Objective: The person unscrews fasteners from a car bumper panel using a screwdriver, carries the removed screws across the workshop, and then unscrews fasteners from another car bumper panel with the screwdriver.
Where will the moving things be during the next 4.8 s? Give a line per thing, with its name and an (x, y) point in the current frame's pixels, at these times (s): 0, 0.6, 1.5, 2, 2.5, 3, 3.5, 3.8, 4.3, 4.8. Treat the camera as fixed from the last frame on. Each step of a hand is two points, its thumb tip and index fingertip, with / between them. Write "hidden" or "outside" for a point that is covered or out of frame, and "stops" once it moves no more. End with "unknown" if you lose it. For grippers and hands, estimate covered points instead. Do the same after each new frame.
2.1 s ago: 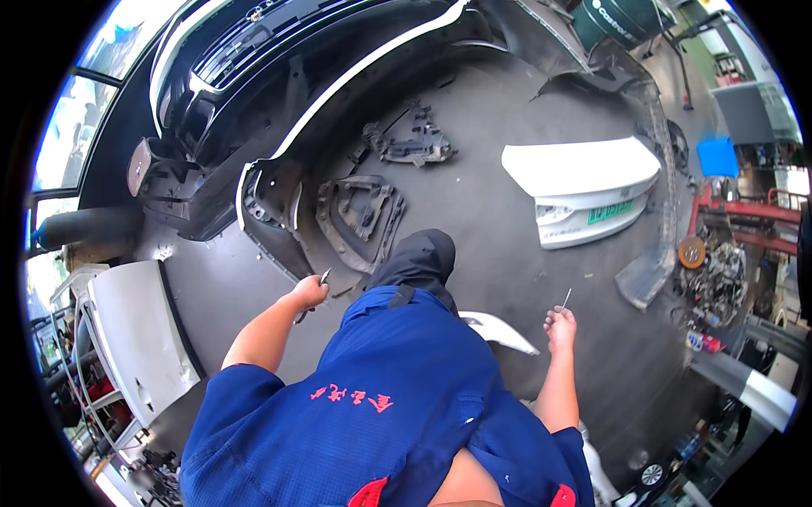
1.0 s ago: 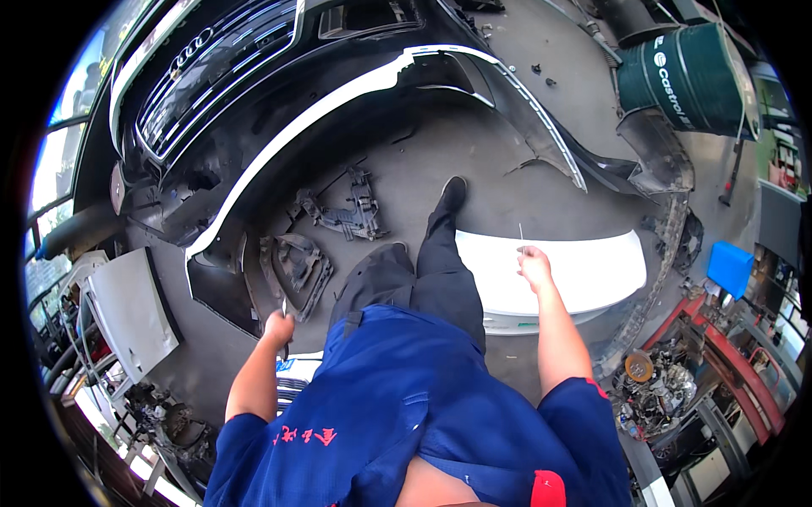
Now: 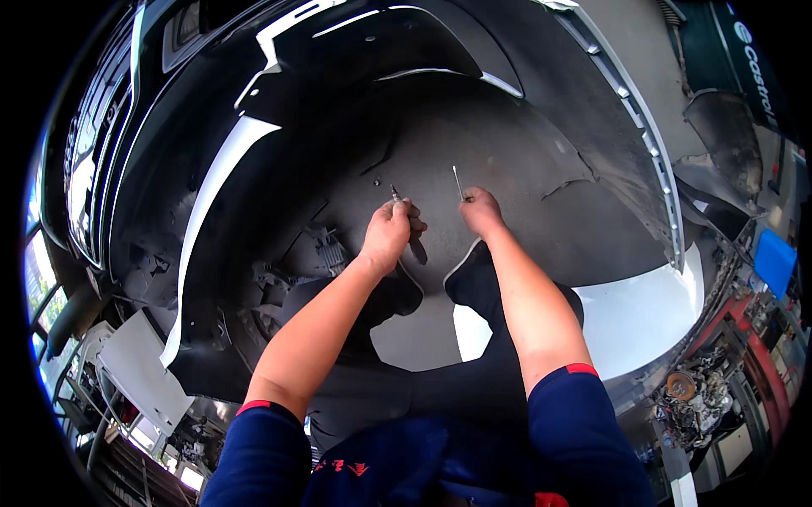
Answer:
black-handled socket screwdriver: (407, 221) (449, 161) (496, 131) (439, 119) (445, 118) (459, 108) (468, 111) (462, 110) stops
left hand: (404, 201)/(414, 212) (453, 135)/(455, 154) (463, 70)/(475, 69) (445, 116)/(449, 118) (446, 127)/(444, 115) (459, 116)/(460, 103) (468, 121)/(469, 107) (462, 121)/(463, 107) stops
right hand: (463, 203)/(464, 195) (449, 178)/(465, 174) (498, 151)/(493, 139) (436, 134)/(433, 128) (491, 72)/(484, 65) stops

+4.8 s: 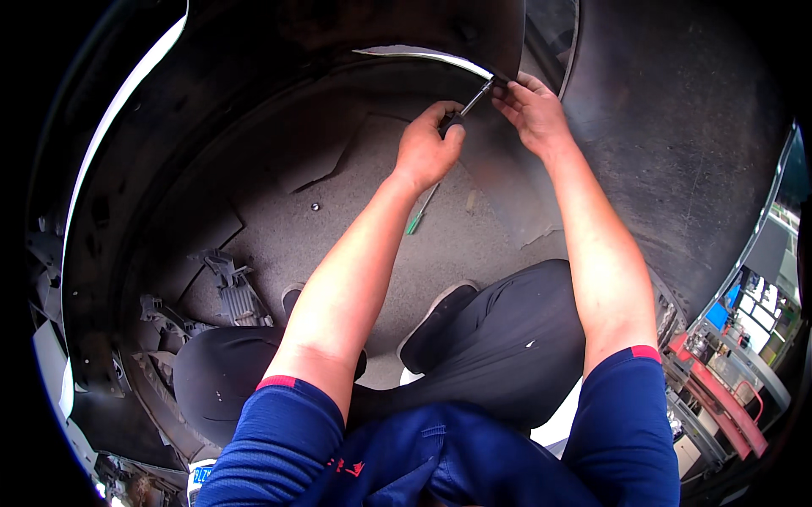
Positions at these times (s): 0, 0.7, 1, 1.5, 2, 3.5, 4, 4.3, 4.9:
black-handled socket screwdriver: (459, 117) (461, 116) (461, 113) (461, 117) (461, 111) (461, 112) (451, 128) (432, 128) (434, 136)
left hand: (457, 130)/(458, 111) (459, 128)/(459, 109) (462, 126)/(456, 107) (464, 122)/(450, 118) (465, 117)/(450, 110) (468, 115)/(463, 113) (456, 128)/(456, 132) (437, 129)/(439, 132) (442, 127)/(439, 133)
right hand: (511, 81)/(504, 73) (511, 81)/(506, 74) (511, 81)/(505, 73) (511, 82)/(504, 73) (510, 81)/(502, 72) (501, 87)/(498, 74) (490, 83)/(482, 83) (486, 80)/(492, 84) (436, 166)/(427, 162)

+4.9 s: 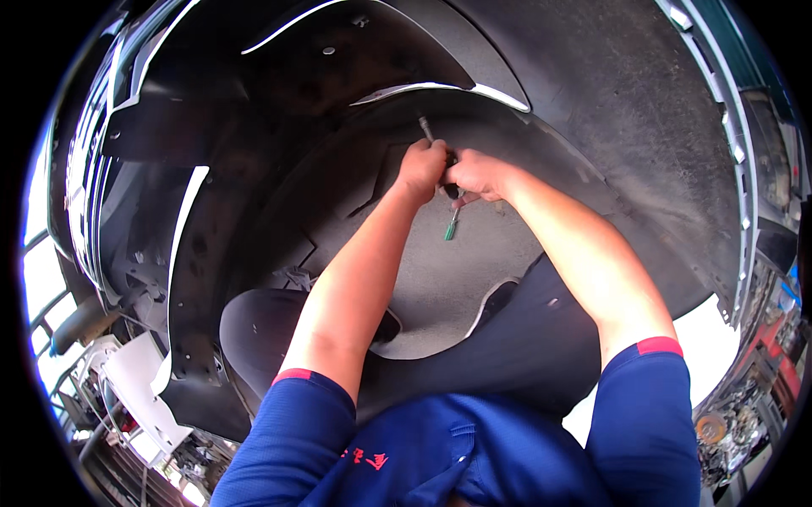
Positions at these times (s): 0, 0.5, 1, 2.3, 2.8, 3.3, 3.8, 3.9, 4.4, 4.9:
black-handled socket screwdriver: (438, 153) (462, 136) (454, 140) (445, 137) stops
left hand: (445, 144)/(448, 148) (444, 87)/(457, 89) (460, 76)/(472, 80) (458, 70)/(474, 75) (455, 72)/(468, 73) (460, 72)/(467, 72) (456, 76)/(464, 73) (457, 77)/(465, 73) (457, 77)/(466, 74) (457, 78)/(468, 79)
right hand: (440, 180)/(436, 178) (449, 144)/(457, 134) (450, 144)/(444, 142) (455, 138)/(434, 129) (443, 131)/(437, 126) (440, 135)/(448, 135) (454, 146)/(442, 138) (453, 143)/(441, 137) (436, 133)/(447, 135) (442, 126)/(446, 119)

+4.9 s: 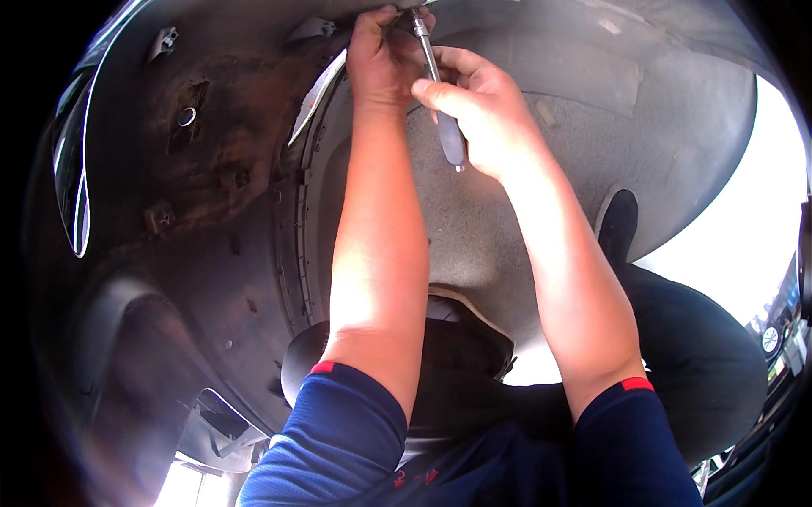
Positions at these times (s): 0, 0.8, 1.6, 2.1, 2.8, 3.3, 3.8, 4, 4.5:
black-handled socket screwdriver: (438, 87) (430, 90) (437, 92) (430, 92) (438, 94) (440, 92) (422, 94) (436, 91) (437, 92)
left hand: (383, 11)/(398, 3) (377, 14)/(396, 5) (377, 17)/(417, 30) (375, 16)/(421, 24) (375, 15)/(390, 35) (383, 16)/(395, 47) (373, 14)/(405, 4) stops
right hand: (423, 78)/(417, 66) (415, 34)/(411, 46) (410, 29)/(415, 36) (419, 26)/(408, 34) (430, 23)/(417, 33) (419, 19)/(414, 30) (405, 24)/(399, 32) (417, 16)/(409, 24) (414, 14)/(407, 21)

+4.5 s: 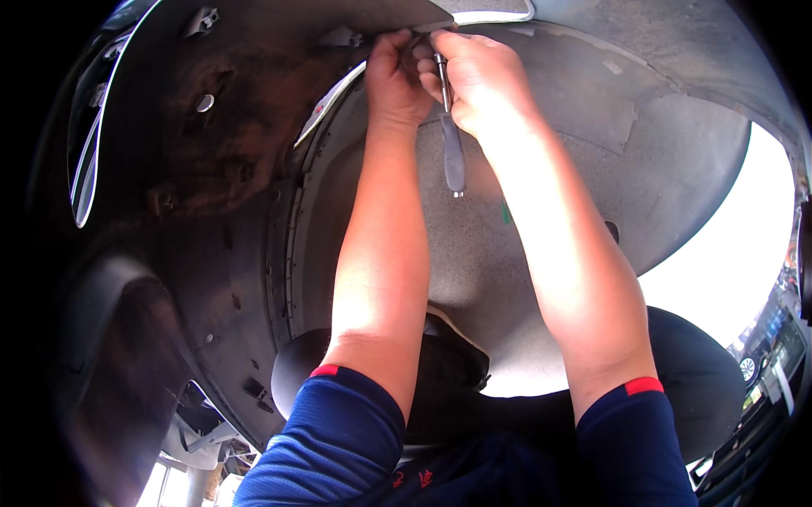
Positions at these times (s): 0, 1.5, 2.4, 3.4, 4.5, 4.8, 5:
black-handled socket screwdriver: (447, 113) (455, 106) (464, 109) (469, 113) (402, 177) (381, 187) (384, 191)
left hand: (396, 33)/(430, 24) (401, 30)/(418, 21) (399, 32)/(415, 26) (397, 33)/(417, 24) (356, 197)/(361, 191) (349, 240)/(363, 239) (355, 250)/(372, 261)
right hand: (436, 35)/(429, 41) (433, 31)/(442, 41) (440, 34)/(439, 44) (434, 49)/(437, 55) (358, 127)/(360, 135) (368, 116)/(357, 127) (380, 115)/(367, 132)

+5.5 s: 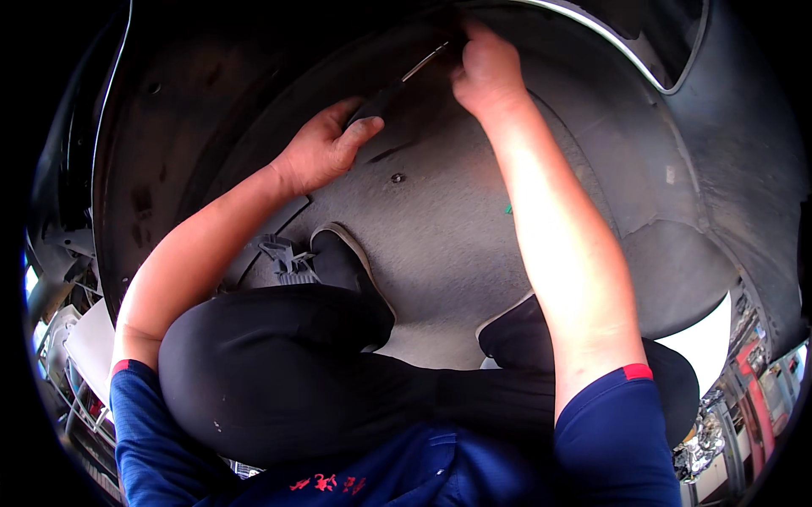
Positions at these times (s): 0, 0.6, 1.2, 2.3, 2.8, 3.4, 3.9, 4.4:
black-handled socket screwdriver: (398, 84) (345, 61) (338, 59) (346, 60) (340, 63) (331, 62) (339, 56) (341, 60)
left hand: (374, 126)/(367, 126) (332, 104)/(321, 84) (323, 101)/(303, 72) (333, 88)/(318, 63) (330, 86)/(318, 67) (313, 81)/(316, 86) (308, 67)/(319, 90) (311, 78)/(318, 92)
right hand: (451, 17)/(440, 8) (384, 34)/(382, 22) (374, 30)/(371, 16) (421, 3)/outside (420, 1)/outside (420, 8)/(418, 2) (336, 54)/(332, 55) (327, 53)/(338, 66)

